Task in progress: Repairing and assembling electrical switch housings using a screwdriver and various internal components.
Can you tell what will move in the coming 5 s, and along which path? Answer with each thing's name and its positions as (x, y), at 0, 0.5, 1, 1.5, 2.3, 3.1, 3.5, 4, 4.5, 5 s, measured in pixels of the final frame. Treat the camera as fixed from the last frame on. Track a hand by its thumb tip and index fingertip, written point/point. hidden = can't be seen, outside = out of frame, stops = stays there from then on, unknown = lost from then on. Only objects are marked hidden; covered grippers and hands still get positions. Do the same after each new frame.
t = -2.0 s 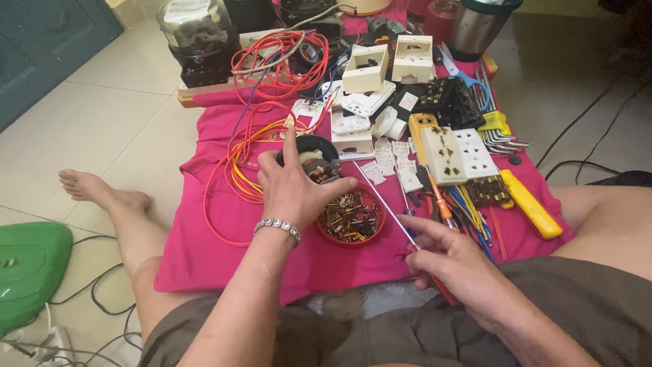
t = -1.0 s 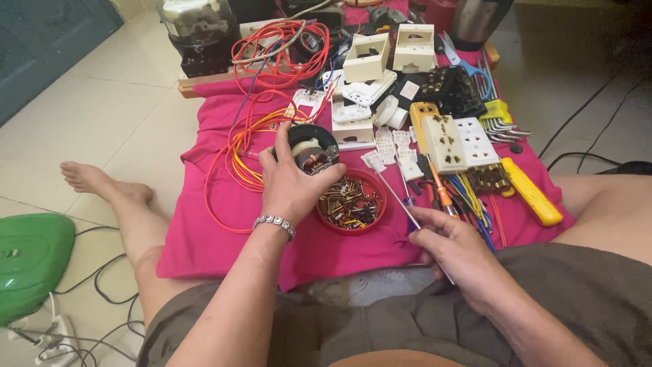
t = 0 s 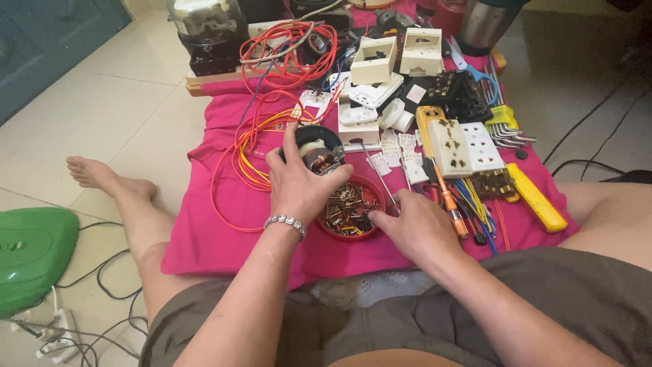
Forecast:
left hand: (352, 171)/(294, 123) (352, 170)/(294, 121) (351, 171)/(295, 122) (350, 177)/(291, 124) (350, 186)/(296, 123) stops
right hand: (374, 217)/(392, 211) (378, 191)/(378, 181) (401, 209)/(401, 199) (408, 235)/(397, 213) (414, 240)/(398, 222) (413, 241)/(397, 223) (415, 238)/(396, 222) (421, 223)/(386, 215) (417, 226)/(395, 215) (404, 235)/(395, 223)

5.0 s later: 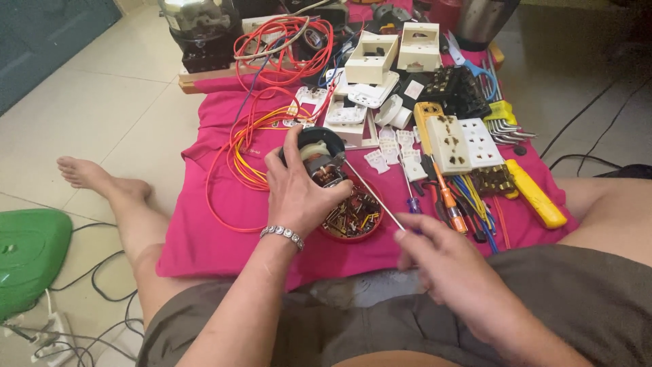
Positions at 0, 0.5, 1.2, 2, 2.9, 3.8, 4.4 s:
right hand: (405, 234)/(395, 221) (404, 250)/(391, 222) (408, 250)/(406, 233) (408, 251)/(405, 213) (425, 227)/(411, 243) (409, 251)/(402, 216) (403, 251)/(396, 234)

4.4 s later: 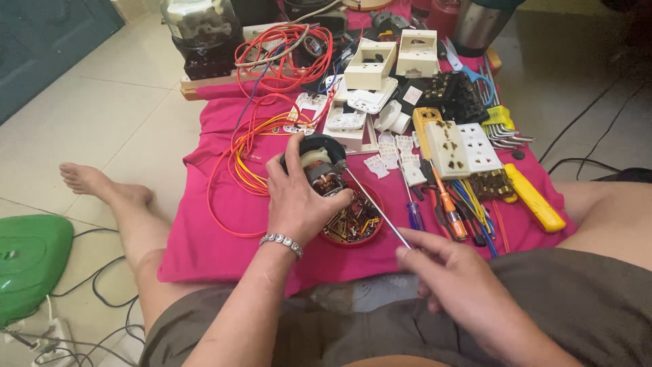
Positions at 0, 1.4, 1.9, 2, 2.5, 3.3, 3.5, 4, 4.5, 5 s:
right hand: (404, 256)/(397, 239) (401, 273)/(394, 255) (397, 260)/(382, 265) (394, 264)/(386, 270) (394, 260)/(388, 267) (414, 257)/(397, 243) (414, 260)/(392, 244) (401, 275)/(390, 247) (399, 270)/(389, 258) (400, 235)/(380, 247)

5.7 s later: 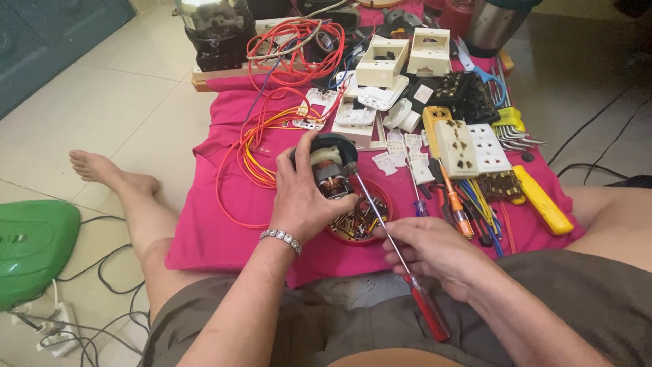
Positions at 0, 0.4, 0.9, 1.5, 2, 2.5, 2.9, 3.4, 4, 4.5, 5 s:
left hand: (351, 201)/(313, 132) (354, 200)/(313, 129) (354, 193)/(309, 125) (354, 194)/(308, 126) (353, 195)/(310, 127) (353, 196)/(310, 127) (354, 197)/(312, 128) (353, 195)/(310, 127) (347, 181)/(297, 126) stops
right hand: (391, 226)/(376, 241) (384, 218)/(387, 221) (384, 201)/(377, 199) (380, 207)/(362, 208) (380, 209)/(380, 211) (383, 204)/(379, 212) (378, 213)/(382, 209) (389, 212)/(391, 212) (359, 207)/(365, 202) (361, 208)/(362, 204) (360, 213)/(357, 206)

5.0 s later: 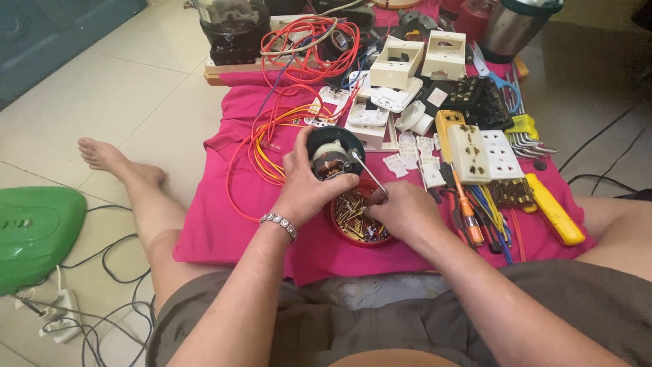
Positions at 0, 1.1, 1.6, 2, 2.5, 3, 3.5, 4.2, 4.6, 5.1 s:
left hand: (359, 182)/(310, 126) (360, 183)/(310, 125) (361, 183)/(310, 125) (362, 181)/(312, 126) (357, 139)/(300, 115) (352, 119)/(323, 137) (382, 195)/(344, 114) (356, 155)/(299, 127) (351, 142)/(293, 125) (359, 161)/(292, 122)
right hand: (372, 214)/(368, 207) (394, 186)/(392, 181) (403, 190)/(397, 184) (416, 188)/(414, 181) (415, 166)/(405, 173) (377, 148)/(384, 161) (380, 146)/(379, 152) (415, 203)/(415, 209) (417, 198)/(418, 184) (418, 218)/(417, 175)

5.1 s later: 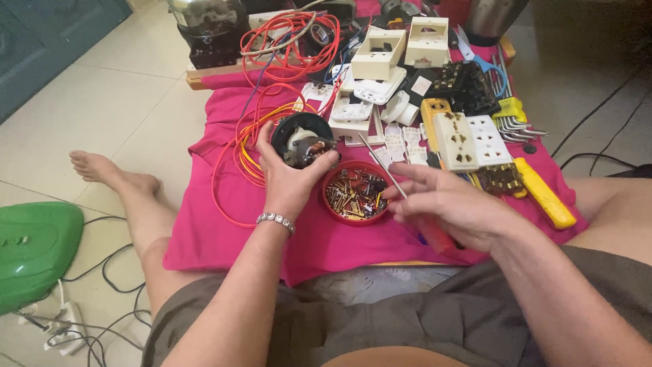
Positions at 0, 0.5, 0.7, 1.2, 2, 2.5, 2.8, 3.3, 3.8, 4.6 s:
left hand: (338, 157)/(270, 123) (336, 164)/(277, 125) (328, 165)/(275, 124) (332, 166)/(277, 123) (338, 168)/(286, 121) (341, 170)/(288, 121) (341, 174)/(291, 122) stops
right hand: (399, 211)/(398, 167) (413, 200)/(406, 181) (403, 224)/(390, 198) (400, 218)/(386, 199) (394, 201)/(382, 199) (400, 204)/(391, 201) (405, 202)/(388, 196) (420, 211)/(406, 213) (406, 213)/(398, 200) (416, 219)/(398, 217)

